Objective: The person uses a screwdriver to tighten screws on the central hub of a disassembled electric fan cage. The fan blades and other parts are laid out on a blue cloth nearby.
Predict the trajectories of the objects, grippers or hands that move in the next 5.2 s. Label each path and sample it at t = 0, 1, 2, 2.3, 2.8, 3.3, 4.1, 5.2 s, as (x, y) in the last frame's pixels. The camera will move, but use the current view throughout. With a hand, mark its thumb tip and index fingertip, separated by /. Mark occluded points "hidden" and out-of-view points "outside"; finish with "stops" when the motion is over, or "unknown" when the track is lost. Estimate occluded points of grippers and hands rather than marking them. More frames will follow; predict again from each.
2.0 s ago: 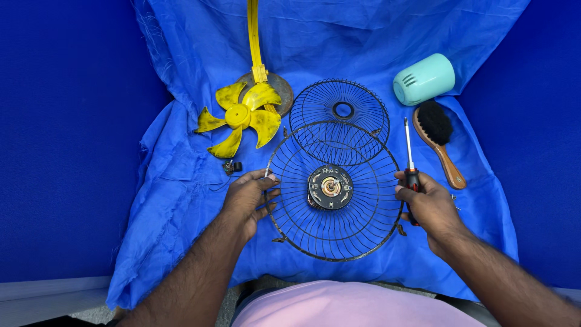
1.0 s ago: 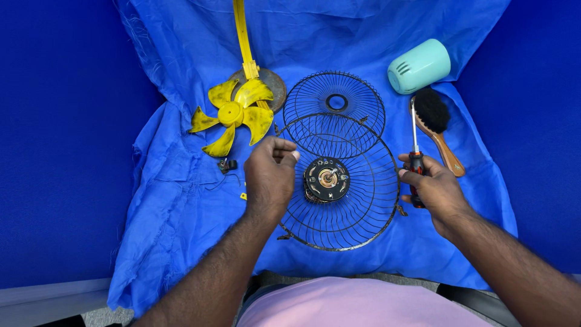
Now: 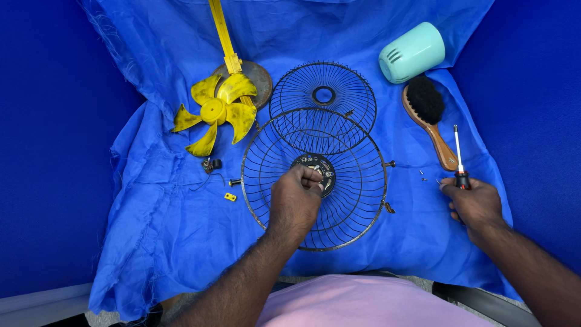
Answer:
red and black screwdriver: (461, 174) (432, 157) (421, 144) (361, 174) (363, 179) (362, 185) (361, 186) (363, 210)
small metal screw: hidden (418, 170) (391, 154) (333, 187) (334, 189) (341, 193) hidden (315, 176)
left hand: (319, 187)/(319, 180) (323, 179)/(322, 179) (303, 186)/(304, 181) (322, 192)/(327, 189) (327, 187)/(334, 184) (336, 191)/(342, 198) (315, 175)/(322, 175) (307, 174)/(315, 174)
right hand: (441, 188)/(443, 187) (420, 172)/(425, 171) (397, 159)/(399, 166) (334, 190)/(340, 194) (341, 190)/(341, 197) (343, 195)/(345, 204) (356, 210)/(368, 195) (364, 233)/(374, 216)

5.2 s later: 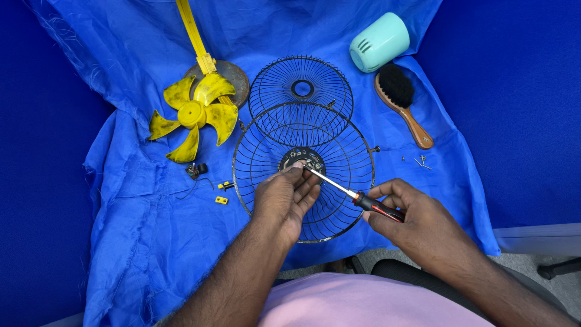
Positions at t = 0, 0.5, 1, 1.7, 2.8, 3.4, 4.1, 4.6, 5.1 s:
red and black screwdriver: (357, 196) (358, 202) (370, 197) (431, 168) (405, 148) (402, 138) (366, 166) (346, 175) (358, 192)
small metal screw: (305, 167) (308, 180) hidden hidden hidden hidden hidden hidden hidden
left hand: (297, 167)/(305, 165) (303, 181)/(305, 177) (323, 172)/(322, 177) (407, 155)/(407, 154) (383, 169)/(383, 168) (363, 169)/(365, 169) (334, 176)/(343, 168) (300, 180)/(306, 174) (297, 183)/(299, 179)
right hand: (360, 218)/(367, 200) (373, 226)/(373, 200) (389, 224)/(391, 205) (418, 177)/(419, 180) (394, 160)/(399, 156) (383, 150)/(385, 154) (346, 170)/(349, 175) (360, 201)/(362, 174) (374, 211)/(373, 190)

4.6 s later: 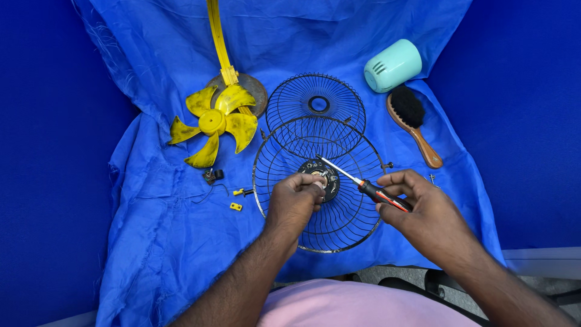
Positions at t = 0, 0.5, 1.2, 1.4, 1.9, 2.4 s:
red and black screwdriver: (365, 185) (377, 202) (381, 208) (385, 212) (379, 210) (373, 210)
left hand: (320, 188)/(325, 183) (316, 191)/(318, 188) (320, 196)/(324, 195) (327, 196)/(331, 196) (330, 201)/(325, 187) (329, 199)/(324, 193)
right hand: (378, 211)/(380, 185) (393, 220)/(391, 200) (395, 224)/(395, 205) (401, 227)/(401, 213) (389, 226)/(389, 204) (381, 229)/(381, 204)

